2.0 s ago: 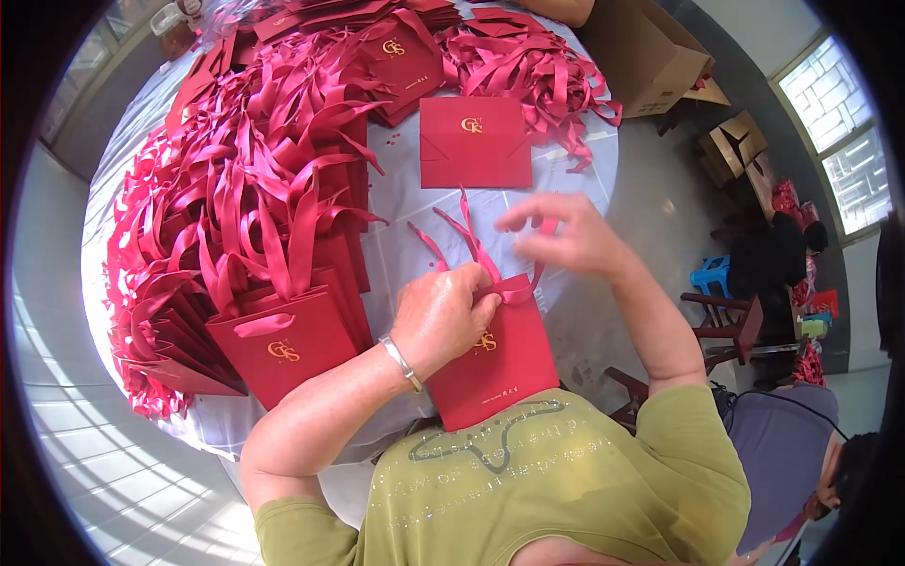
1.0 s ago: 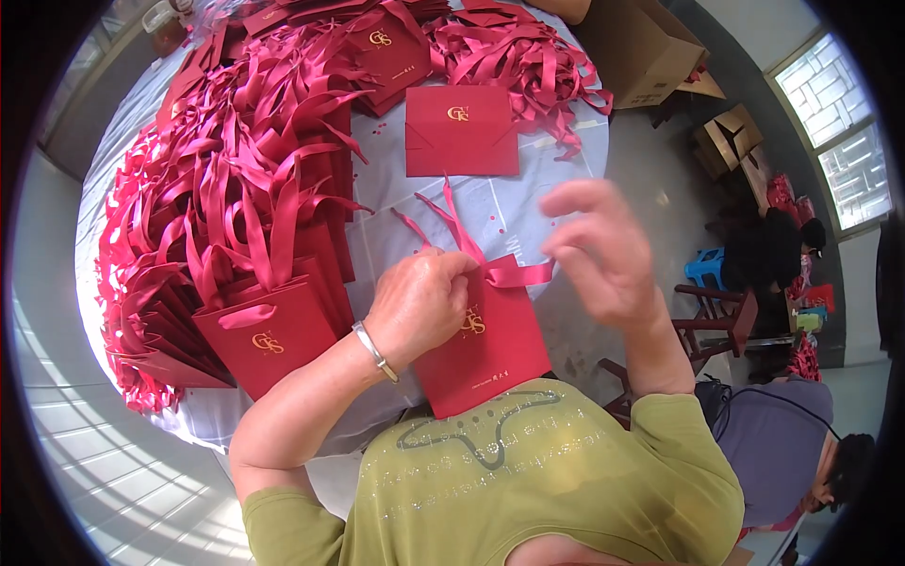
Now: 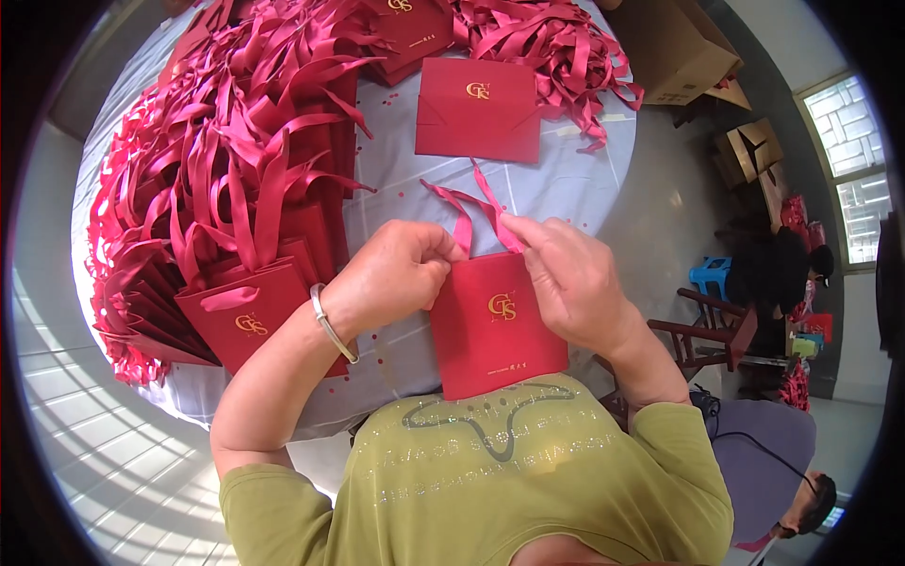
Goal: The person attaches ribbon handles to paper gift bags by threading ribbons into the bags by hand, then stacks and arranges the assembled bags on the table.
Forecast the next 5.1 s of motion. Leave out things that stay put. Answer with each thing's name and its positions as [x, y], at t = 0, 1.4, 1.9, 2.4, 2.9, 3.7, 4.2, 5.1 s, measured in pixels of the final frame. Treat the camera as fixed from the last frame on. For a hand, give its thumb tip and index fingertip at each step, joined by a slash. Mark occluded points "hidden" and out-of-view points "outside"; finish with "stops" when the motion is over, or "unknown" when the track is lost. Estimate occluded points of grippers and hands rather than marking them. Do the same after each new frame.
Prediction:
red paper gift bag with gold logo: [498, 325] [484, 343] [498, 340] [509, 337] [508, 340] [502, 331] stops
pink satin ribbon: [512, 241] [477, 257] [467, 276] [525, 306] [516, 312] [484, 274] [483, 271] [469, 268]
left hand: [439, 267]/[457, 268] [447, 271]/[455, 270] [456, 278]/[454, 283] [463, 307]/[470, 287] [456, 305]/[457, 301] [453, 284]/[447, 264] [455, 284]/[452, 259] [467, 282]/[461, 268]
right hand: [526, 255]/[517, 231] [481, 294]/[479, 288] [469, 285]/[480, 274] [474, 283]/[458, 273] [455, 262]/[446, 237] [536, 200]/[539, 195] [486, 226]/[502, 235] [460, 222]/[472, 218]

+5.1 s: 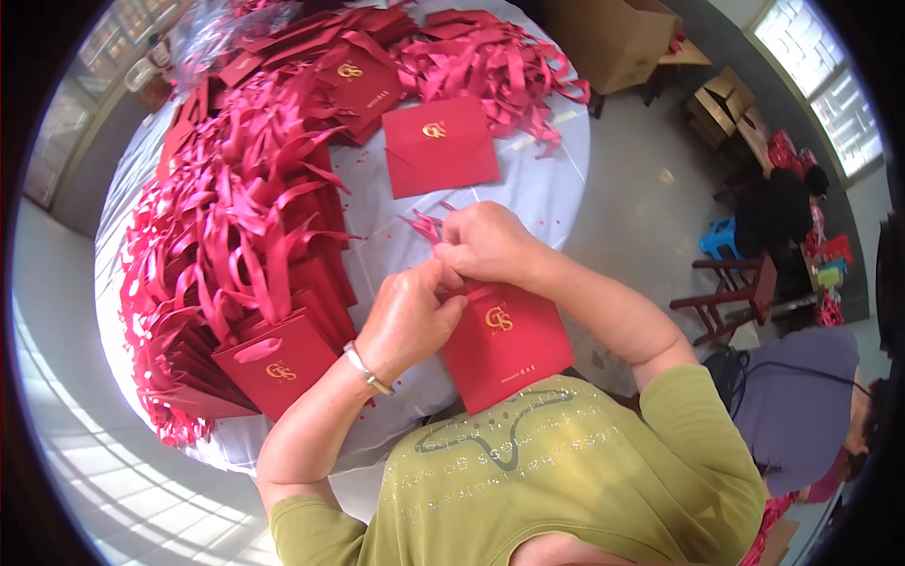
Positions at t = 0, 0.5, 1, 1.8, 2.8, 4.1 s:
red paper gift bag with gold logo: [505, 337] [501, 338] [295, 242] [175, 360] [140, 363] [190, 379]
pink satin ribbon: [460, 287] [498, 268] [301, 122] [159, 292] [120, 283] hidden
left hand: [458, 300]/[450, 289] [471, 293]/[461, 281] [542, 478]/[538, 453] [177, 461]/[168, 453] [200, 395]/[170, 384] [254, 399]/[178, 369]
right hand: [442, 250]/[454, 244] [529, 258]/[535, 261] [378, 170]/[384, 147] [170, 304]/[175, 295] [150, 309]/[148, 290] [302, 349]/[228, 302]

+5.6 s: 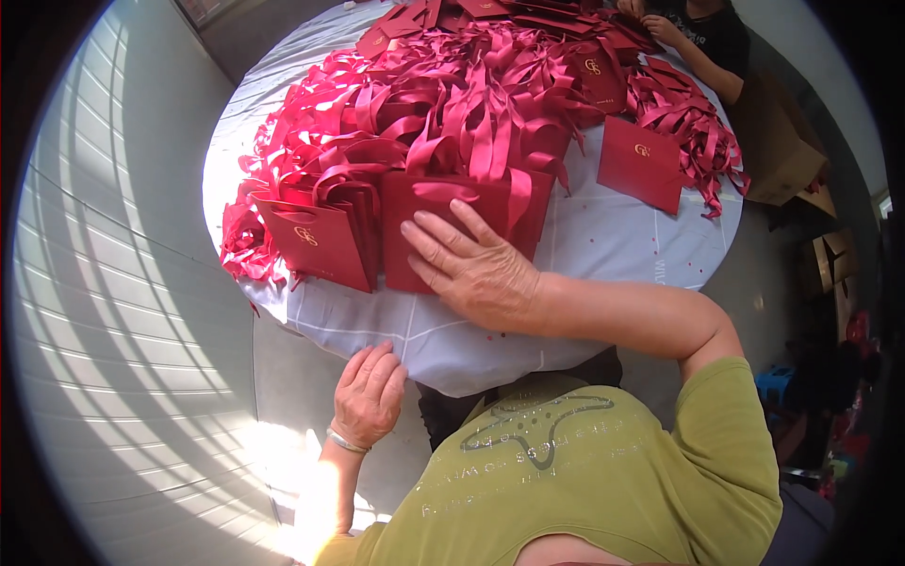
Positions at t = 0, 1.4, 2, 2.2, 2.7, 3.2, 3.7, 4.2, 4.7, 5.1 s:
red paper gift bag with gold logo: [641, 164] [637, 168] [595, 311] [605, 309] [601, 306] [598, 295] [595, 309] [596, 308] [593, 309] [602, 314]
pink satin ribbon: hidden hidden hidden [666, 172] [659, 173] [672, 211] [669, 218] [669, 216] [656, 221] [639, 263]
left hand: [398, 377]/[401, 367] [592, 313]/[598, 307] [595, 274]/[608, 255] [598, 280]/[609, 261] [598, 272]/[596, 248] [595, 248]/[584, 241] [596, 261]/[601, 268] [594, 258]/[602, 267] [596, 257]/[600, 261] [611, 270]/[605, 260]
right hand: [446, 290]/[419, 259] [632, 186]/[645, 162] [596, 334]/[600, 312] [650, 239]/[654, 228] [675, 185]/[671, 174] [630, 273]/[632, 257] [633, 273]/[631, 263] [618, 271]/[626, 259] [609, 269]/[615, 262] [628, 242]/[621, 238]

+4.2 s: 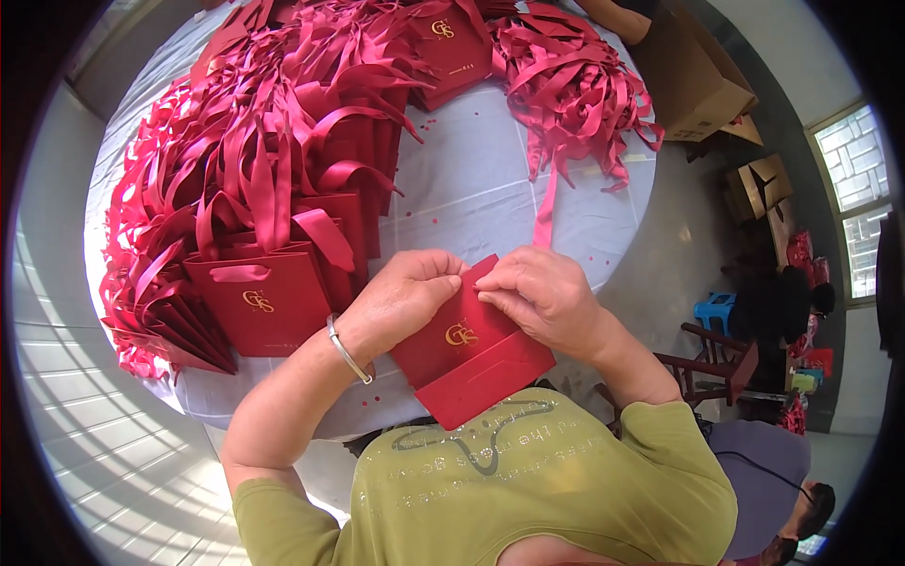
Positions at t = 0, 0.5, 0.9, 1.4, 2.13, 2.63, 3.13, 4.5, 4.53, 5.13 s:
red paper gift bag with gold logo: [467, 344] [463, 345] [474, 351] [484, 355] [491, 358] [475, 350] [471, 354] stops
pink satin ribbon: [544, 224] [526, 232] [506, 295] [528, 303] [518, 291] [516, 288] [549, 314] [487, 264] [483, 263] [500, 276]
left hand: [457, 280]/[471, 286] [459, 280]/[468, 279] [478, 296]/[468, 285] [480, 312]/[470, 305] [482, 317]/[479, 290] [473, 302]/[465, 285] [474, 300]/[463, 291] [470, 301]/[460, 293] [469, 301]/[459, 292] [462, 301]/[451, 292]
right hand: [486, 296]/[493, 284] [476, 294]/[480, 287] [492, 264]/[484, 256] [483, 303]/[456, 293] [454, 236]/[449, 222] [531, 301]/[522, 272] [627, 374]/[620, 347] [598, 334]/[573, 300] [594, 315]/[566, 279] [500, 153]/[471, 151]

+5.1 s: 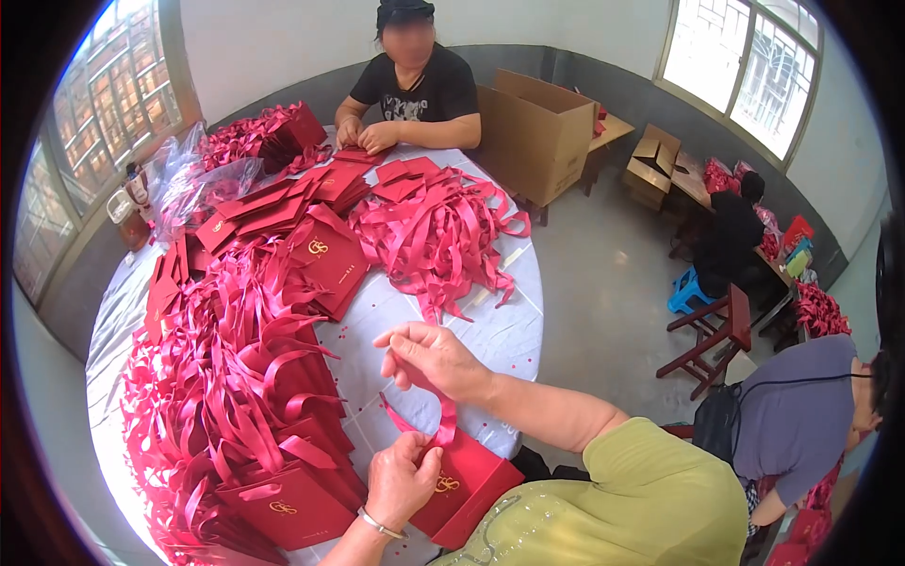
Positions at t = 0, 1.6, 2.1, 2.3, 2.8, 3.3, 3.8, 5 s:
red paper gift bag with gold logo: [460, 488] [459, 489] [457, 489] [457, 490] [458, 485] [467, 470] stops
pink satin ribbon: [444, 422] [442, 433] [398, 423] [395, 423] [400, 421] [398, 417] [410, 414] [431, 411]
left hand: [434, 450]/[423, 448] [441, 456]/[430, 449] [435, 453]/[421, 444] [429, 454]/[416, 444] [426, 454]/[415, 441] [408, 454]/[404, 445] [400, 453]/[405, 445] [414, 462]/[420, 451]
right hand: [396, 337]/[377, 344] [395, 411]/[388, 404] [438, 444]/[429, 437] [439, 449]/[430, 444] [445, 443]/[434, 435] [429, 450]/[430, 447] [433, 443]/[437, 437] [460, 422]/[455, 413]

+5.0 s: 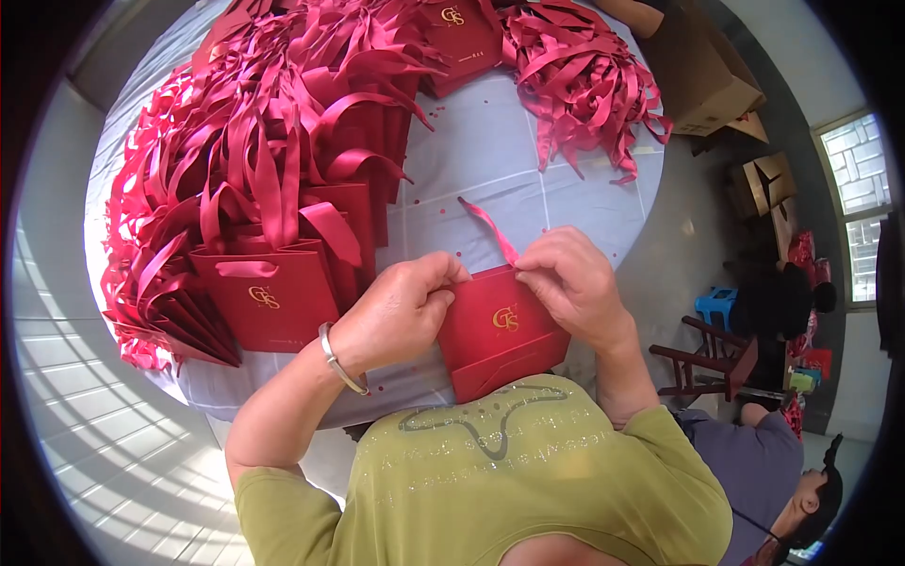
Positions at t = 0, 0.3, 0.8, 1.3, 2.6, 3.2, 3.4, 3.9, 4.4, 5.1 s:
red paper gift bag with gold logo: [503, 328] [502, 329] [501, 332] [500, 342] [522, 336] stops
pink satin ribbon: [502, 245] [506, 252] [506, 250] [497, 242] [550, 345] [524, 303] [521, 302] [524, 297] [521, 299] [511, 293]
left hand: [446, 292]/[460, 284] [451, 292]/[468, 290] [454, 294]/[469, 293] [452, 298]/[462, 297] [479, 315]/[469, 304] [478, 318]/[472, 298] [477, 311]/[469, 293] [478, 309]/[472, 287] [480, 310]/[473, 291] [478, 312]/[470, 296]
right hand: [523, 275]/[530, 262] [528, 286]/[527, 272] [487, 305]/[487, 296] [467, 302]/[477, 293] [478, 303]/[468, 290] [474, 205]/[474, 192] [476, 201]/[481, 191] [490, 207]/[491, 194] [472, 211]/[463, 201] [471, 180]/[477, 178]

